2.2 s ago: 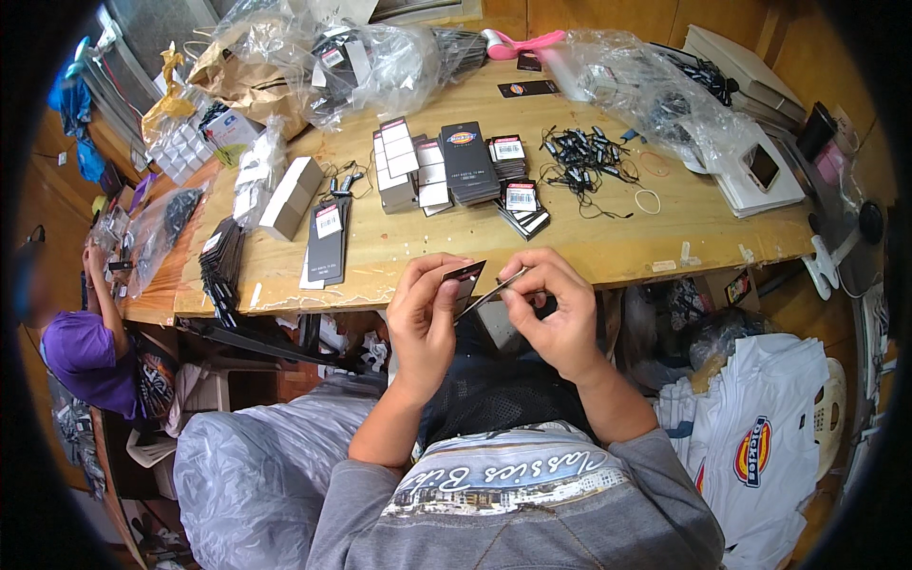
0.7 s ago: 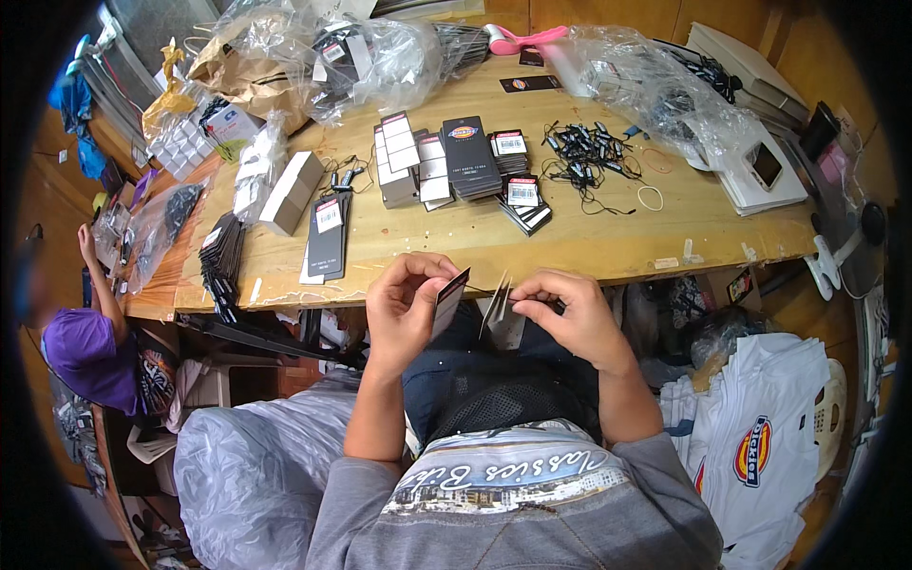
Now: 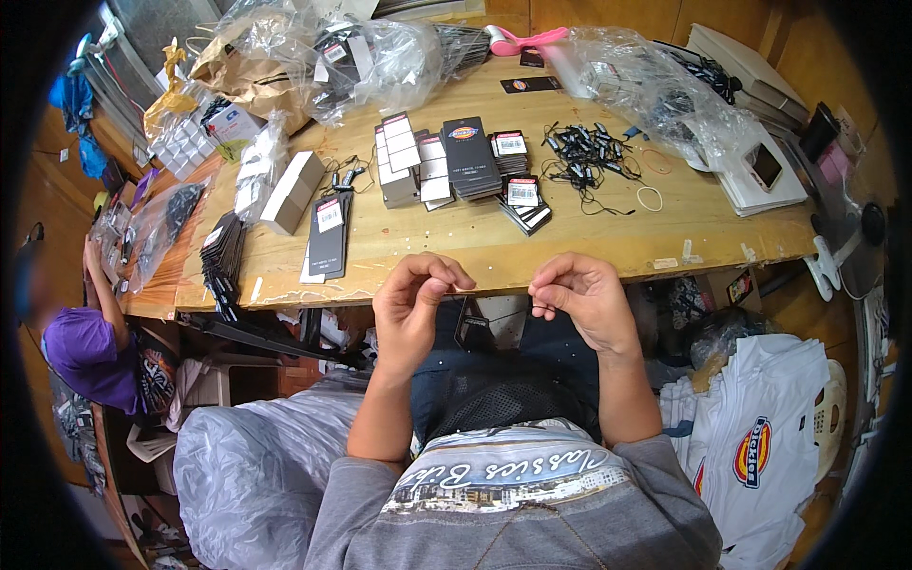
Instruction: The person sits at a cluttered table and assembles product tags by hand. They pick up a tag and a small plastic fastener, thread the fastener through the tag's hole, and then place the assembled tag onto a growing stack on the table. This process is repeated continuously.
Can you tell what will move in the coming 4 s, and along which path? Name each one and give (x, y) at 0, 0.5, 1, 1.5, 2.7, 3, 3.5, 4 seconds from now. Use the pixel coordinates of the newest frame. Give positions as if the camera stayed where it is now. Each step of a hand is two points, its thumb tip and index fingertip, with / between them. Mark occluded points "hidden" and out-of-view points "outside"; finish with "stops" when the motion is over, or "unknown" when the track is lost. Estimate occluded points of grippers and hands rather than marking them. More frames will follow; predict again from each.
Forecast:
tag set with string fastener: (475, 328) (458, 315) (453, 316) (454, 312) (509, 335) (508, 335) (506, 334) (505, 351)
left hand: (445, 276)/(446, 273) (400, 260)/(400, 246) (376, 270)/(382, 253) (381, 280)/(388, 259) (504, 316)/(486, 301) (505, 314)/(485, 303) (504, 312)/(487, 302) (512, 314)/(496, 307)
right hand: (541, 290)/(536, 279) (476, 334)/(482, 294) (471, 339)/(469, 322) (457, 345)/(458, 326) (542, 290)/(534, 285) stops

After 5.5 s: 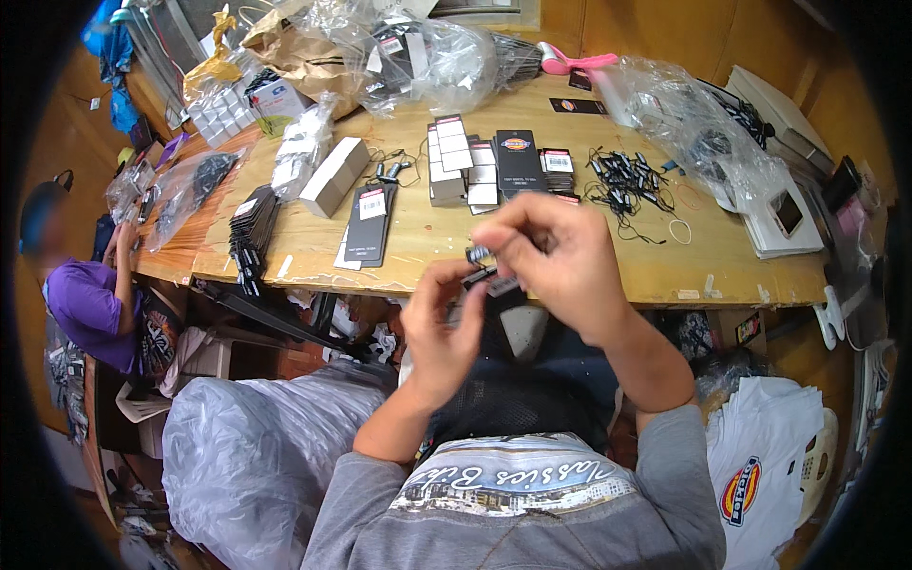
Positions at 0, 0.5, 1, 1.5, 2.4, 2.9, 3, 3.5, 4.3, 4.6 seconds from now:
tag set with string fastener: (487, 282) (371, 221) (370, 210) (368, 219) hidden hidden hidden hidden hidden hidden
stack of assembled black tags: (368, 227) (368, 227) (378, 224) (373, 229) (375, 226) (345, 237) (337, 234) (272, 228) (360, 231) (364, 240)
left hand: (480, 287)/(466, 264) (354, 199)/(356, 173) (384, 218)/(346, 177) (359, 229)/(347, 187) (399, 214)/(362, 170) (361, 213)/(362, 197) (355, 216)/(360, 201) (312, 267)/(321, 259) (344, 276)/(358, 270) (343, 268)/(373, 248)
right hand: (488, 234)/(485, 236) (409, 77)/(397, 83) (385, 272)/(406, 249) (414, 225)/(416, 229) (453, 144)/(443, 120) (480, 177)/(473, 154) (475, 185)/(466, 165) (382, 298)/(346, 244) (420, 251)/(407, 241) (420, 254)/(406, 245)

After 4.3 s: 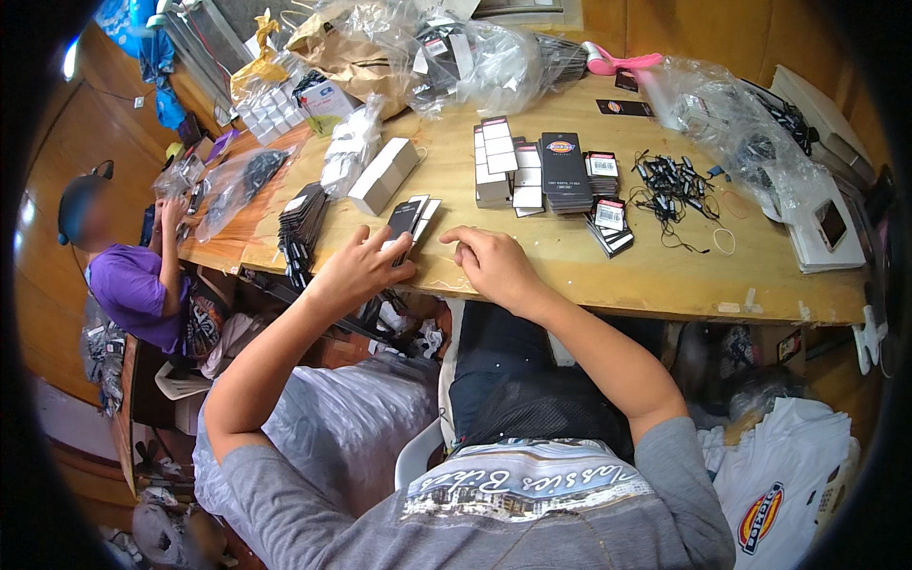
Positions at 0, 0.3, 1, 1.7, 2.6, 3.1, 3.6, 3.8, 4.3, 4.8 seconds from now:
stack of assembled black tags: (403, 231) (406, 239) (410, 229) (340, 234) (339, 228) (341, 223) (334, 221) (331, 234) stops
white block of cards: (383, 177) (383, 177) (383, 177) (383, 177) (383, 177) (388, 173) (396, 166) stops
long white label tag: hidden hidden hidden hidden hidden hidden hidden (488, 165) (500, 140) (493, 128)
left hand: (389, 273)/(402, 268) (388, 265)/(417, 247) (408, 260)/(391, 211) (336, 254)/(323, 234) (349, 238)/(324, 226) (351, 232)/(328, 221) (348, 213)/(324, 206) (406, 165)/(392, 154) (502, 151)/(484, 106) (492, 116)/(477, 86)
right hand: (464, 251)/(451, 242) (463, 255)/(450, 245) (443, 266)/(425, 252) (445, 264)/(427, 251) (424, 254)/(406, 239) (393, 224)/(378, 209) (412, 217)/(395, 201) (481, 159)/(464, 153) (569, 172)/(573, 137) (565, 147)/(570, 116)

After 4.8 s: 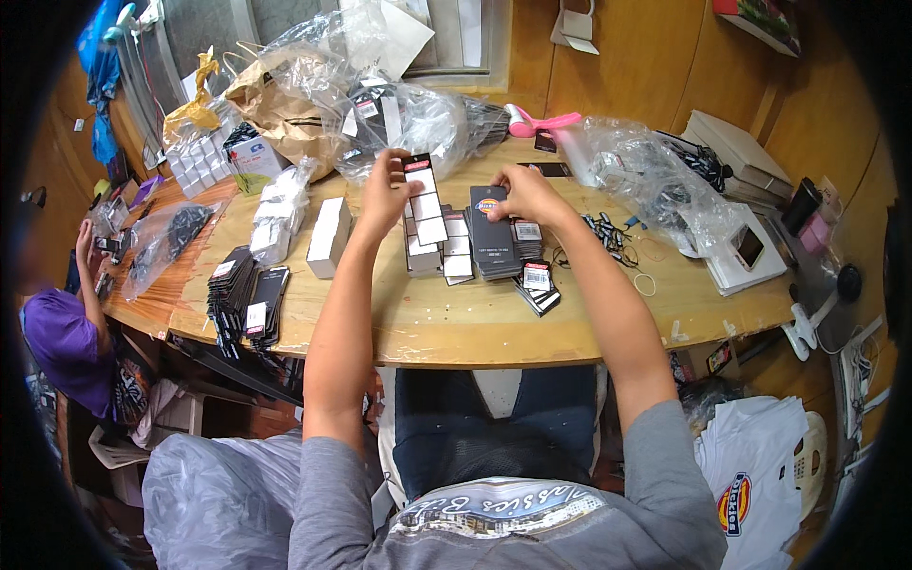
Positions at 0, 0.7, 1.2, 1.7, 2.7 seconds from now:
long white label tag: (425, 199) hidden hidden hidden (496, 272)
black Dickies tag: (492, 225) (450, 158) (514, 174) (505, 180) (529, 235)
small barcode tag: (527, 229) (523, 233) (533, 180) (510, 168) (543, 222)
black string fastener: hidden hidden hidden (559, 228) (590, 163)
left hand: (422, 186)/(408, 155) (436, 139)/(437, 136) (506, 171)/(504, 153) (501, 164)/(498, 150) (540, 212)/(545, 203)
right hand: (491, 214)/(495, 184) (531, 230)/(540, 222) (548, 169)/(553, 162) (557, 229)/(566, 221) (615, 148)/(616, 142)

